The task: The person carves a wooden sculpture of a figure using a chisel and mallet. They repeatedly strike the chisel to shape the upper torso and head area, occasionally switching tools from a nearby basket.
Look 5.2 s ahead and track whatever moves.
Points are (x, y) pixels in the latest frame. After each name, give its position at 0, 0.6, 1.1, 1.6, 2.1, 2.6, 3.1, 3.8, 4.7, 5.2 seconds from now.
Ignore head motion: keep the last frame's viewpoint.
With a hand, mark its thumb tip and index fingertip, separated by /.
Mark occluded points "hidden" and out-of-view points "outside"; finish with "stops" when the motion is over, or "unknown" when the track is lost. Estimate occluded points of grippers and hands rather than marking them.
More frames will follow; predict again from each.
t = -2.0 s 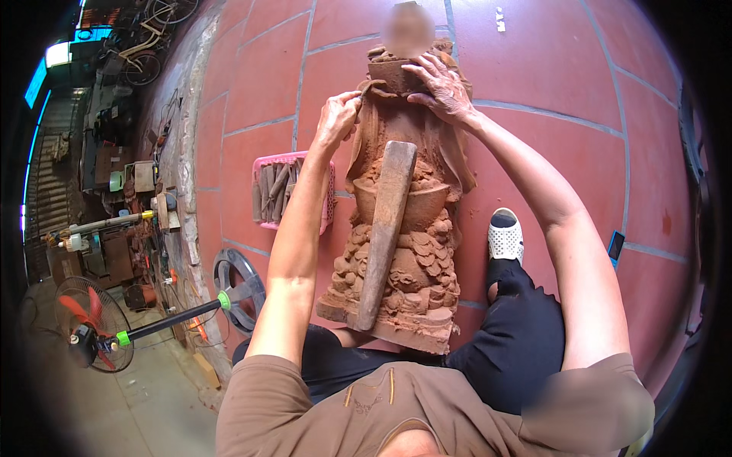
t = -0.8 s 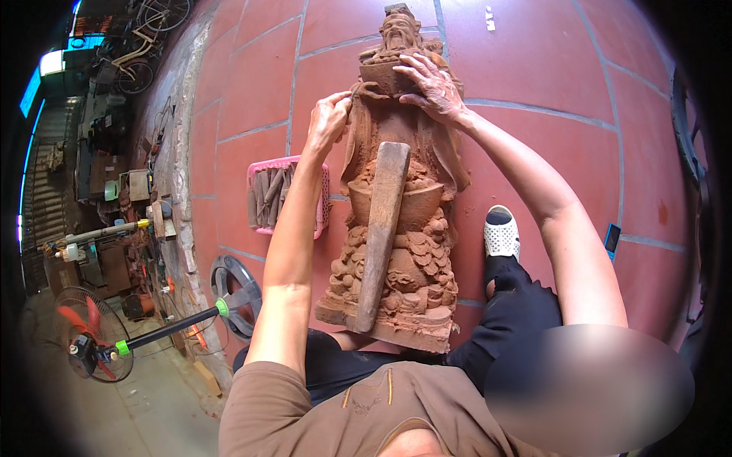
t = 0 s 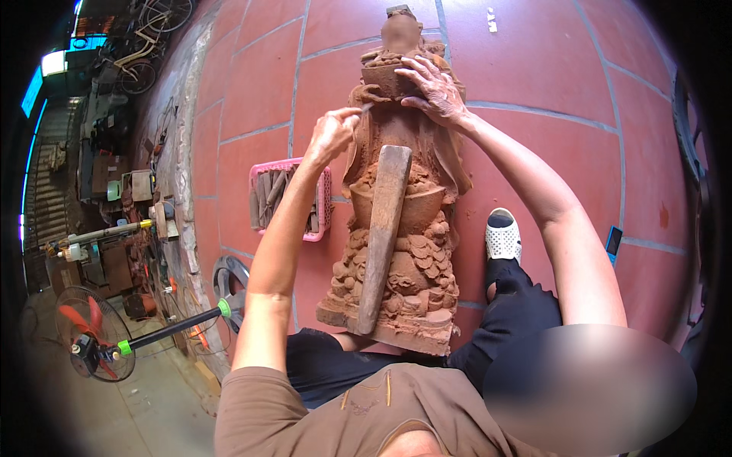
wooden-handled carving chisel: (355, 112) (353, 104) (370, 119) (349, 100) (360, 82) (362, 82) (372, 92) (363, 100) (378, 101) (378, 98)
left hand: (355, 114)/(359, 109) (357, 109)/(353, 102) (367, 119)/(365, 110) (355, 104)/(350, 94) (362, 85)/(361, 78) (365, 89)/(368, 83) (369, 91)/(368, 86) (364, 104)/(367, 100) (376, 102)/(378, 97) (378, 99)/(378, 93)

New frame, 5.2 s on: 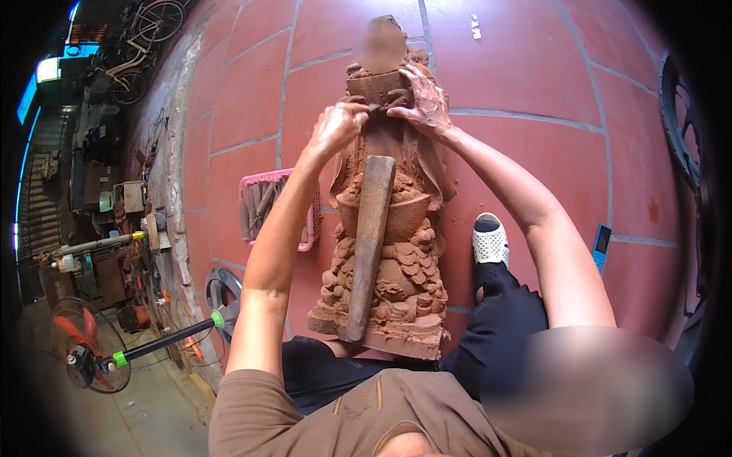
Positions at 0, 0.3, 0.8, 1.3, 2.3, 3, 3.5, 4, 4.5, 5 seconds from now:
wooden-handled carving chisel: (364, 110) (361, 99) (360, 111) (357, 110) (370, 95) (363, 82) (358, 89) (363, 110) (325, 122) (341, 108)
left hand: (363, 111)/(364, 105) (364, 104)/(363, 95) (359, 113)/(361, 105) (356, 109)/(359, 107) (371, 97)/(367, 92) (363, 85)/(363, 81) (357, 92)/(355, 84) (363, 114)/(366, 112) (350, 106)/(349, 104) (341, 120)/(343, 105)

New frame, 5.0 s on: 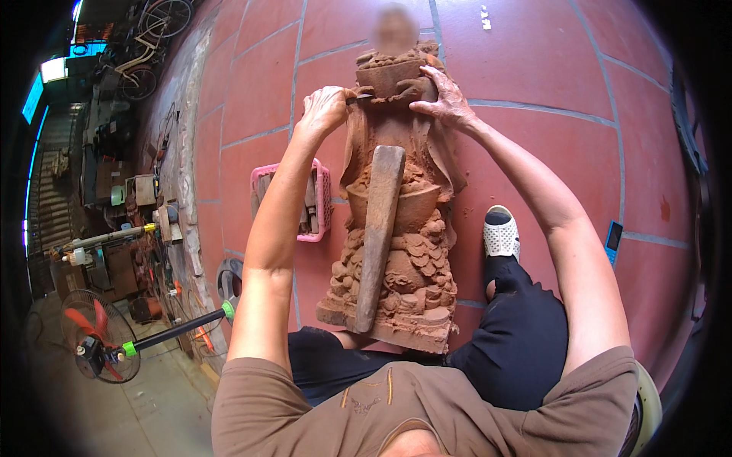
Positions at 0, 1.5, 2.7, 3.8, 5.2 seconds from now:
wooden-handled carving chisel: (351, 98) (369, 100) (376, 116) (367, 100) (359, 103)
left hand: (351, 111)/(353, 95) (366, 106)/(367, 101) (377, 121)/(377, 112) (368, 99)/(367, 95) (360, 107)/(374, 89)

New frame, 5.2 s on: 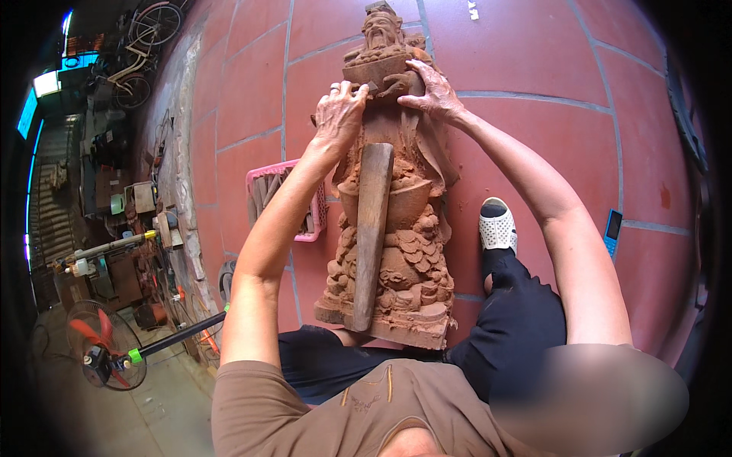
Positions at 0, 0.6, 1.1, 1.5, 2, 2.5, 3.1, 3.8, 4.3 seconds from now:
wooden-handled carving chisel: (349, 101) (353, 90) (359, 90) (349, 78) (345, 83) (346, 88) (324, 77) (346, 94) (343, 78)
left hand: (350, 105)/(363, 86) (348, 103)/(360, 80) (356, 100)/(365, 83) (345, 91)/(354, 75) (343, 93)/(347, 77) (344, 98)/(348, 84) (326, 83)/(334, 71) (347, 102)/(355, 88) (343, 89)/(347, 77)

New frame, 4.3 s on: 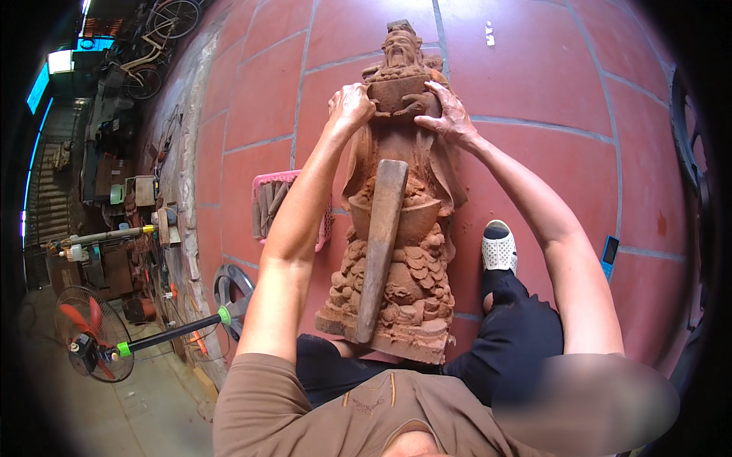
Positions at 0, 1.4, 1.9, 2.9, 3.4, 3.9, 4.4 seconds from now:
wooden-handled carving chisel: (364, 91) (362, 105) (371, 99) (372, 103) (367, 88) (378, 89) (395, 122)
left hand: (363, 103)/(367, 91) (357, 116)/(372, 103) (371, 110)/(375, 97) (368, 109)/(380, 97) (367, 101)/(373, 91) (373, 103)/(375, 97) (395, 128)/(393, 106)

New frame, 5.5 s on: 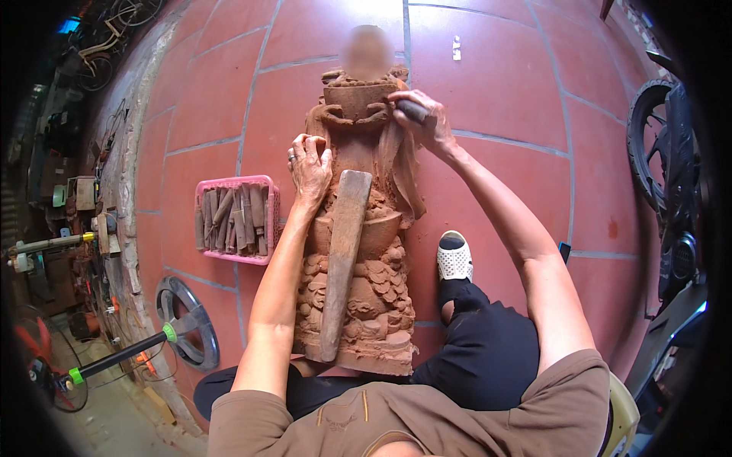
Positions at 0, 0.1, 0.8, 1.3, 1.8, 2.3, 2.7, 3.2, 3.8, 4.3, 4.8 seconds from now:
wooden-handled carving chisel: (409, 110) (412, 113) (407, 113) (412, 95) (413, 104) (415, 101) (411, 108) (410, 100) (399, 87) (391, 84) (415, 59)
right hand: (396, 112)/(393, 97) (397, 116)/(393, 102) (397, 110)/(393, 98) (402, 106)/(393, 92) (404, 108)/(396, 97) (405, 111)/(397, 95) (399, 113)/(391, 99) (398, 108)/(389, 95) (385, 100)/(375, 85) (381, 95)/(372, 85) (392, 75)/(395, 67)

